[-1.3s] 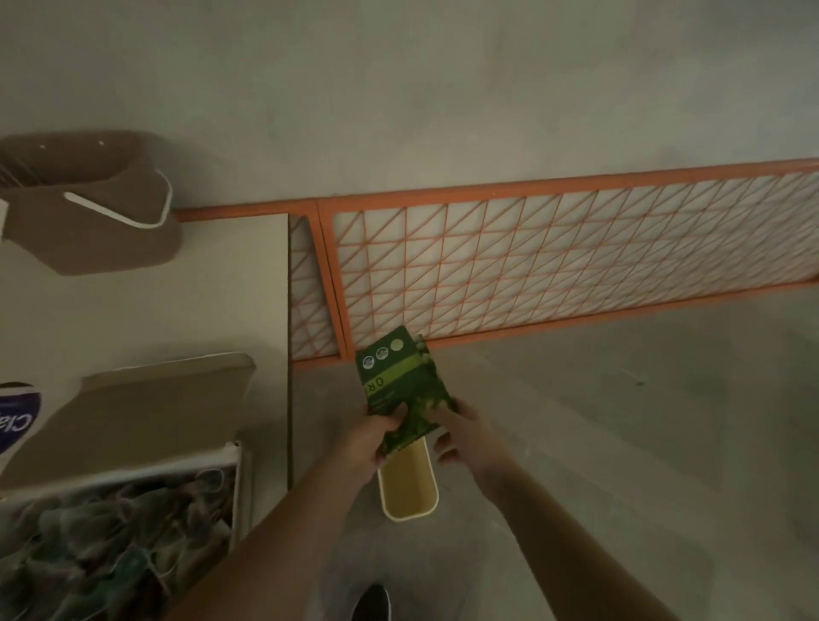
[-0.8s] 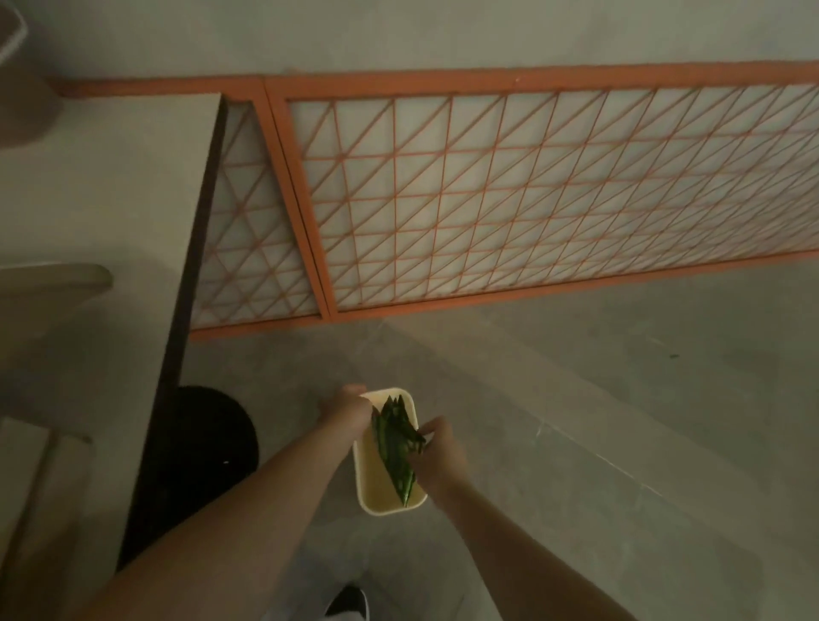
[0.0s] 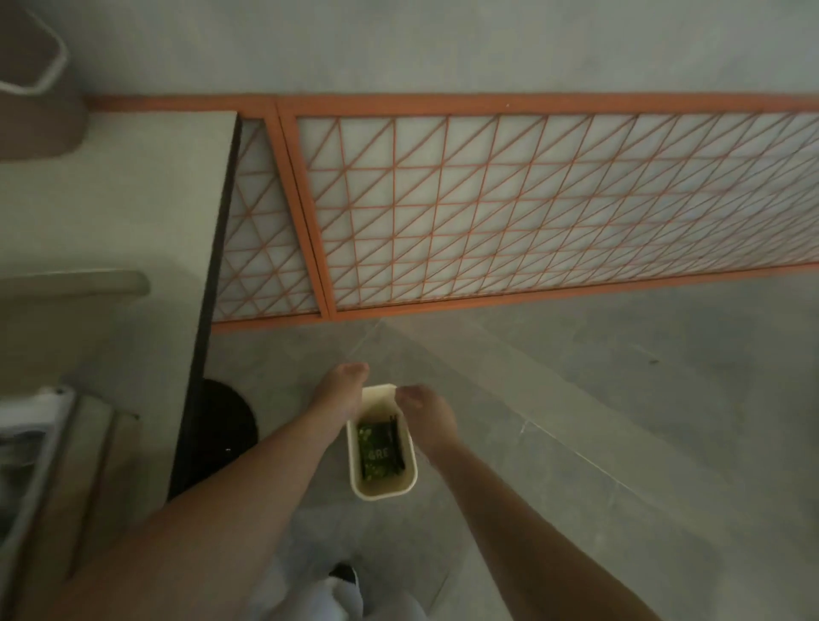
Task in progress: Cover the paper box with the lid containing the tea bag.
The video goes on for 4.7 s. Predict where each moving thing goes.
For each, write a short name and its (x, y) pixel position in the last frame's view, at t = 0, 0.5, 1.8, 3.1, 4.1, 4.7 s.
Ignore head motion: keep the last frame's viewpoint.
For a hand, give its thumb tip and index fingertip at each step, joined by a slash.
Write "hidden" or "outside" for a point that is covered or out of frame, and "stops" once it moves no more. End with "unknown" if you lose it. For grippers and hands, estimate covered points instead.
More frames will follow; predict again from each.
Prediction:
cardboard tea bag box with hinged lid: (45, 467) (45, 467) (139, 436) (139, 422) (89, 318) (105, 286)
left hand: (361, 364)/(363, 373) (128, 255)/(149, 252) outside outside outside outside
right hand: (402, 395)/(397, 399) (224, 309)/(212, 309) outside outside outside outside

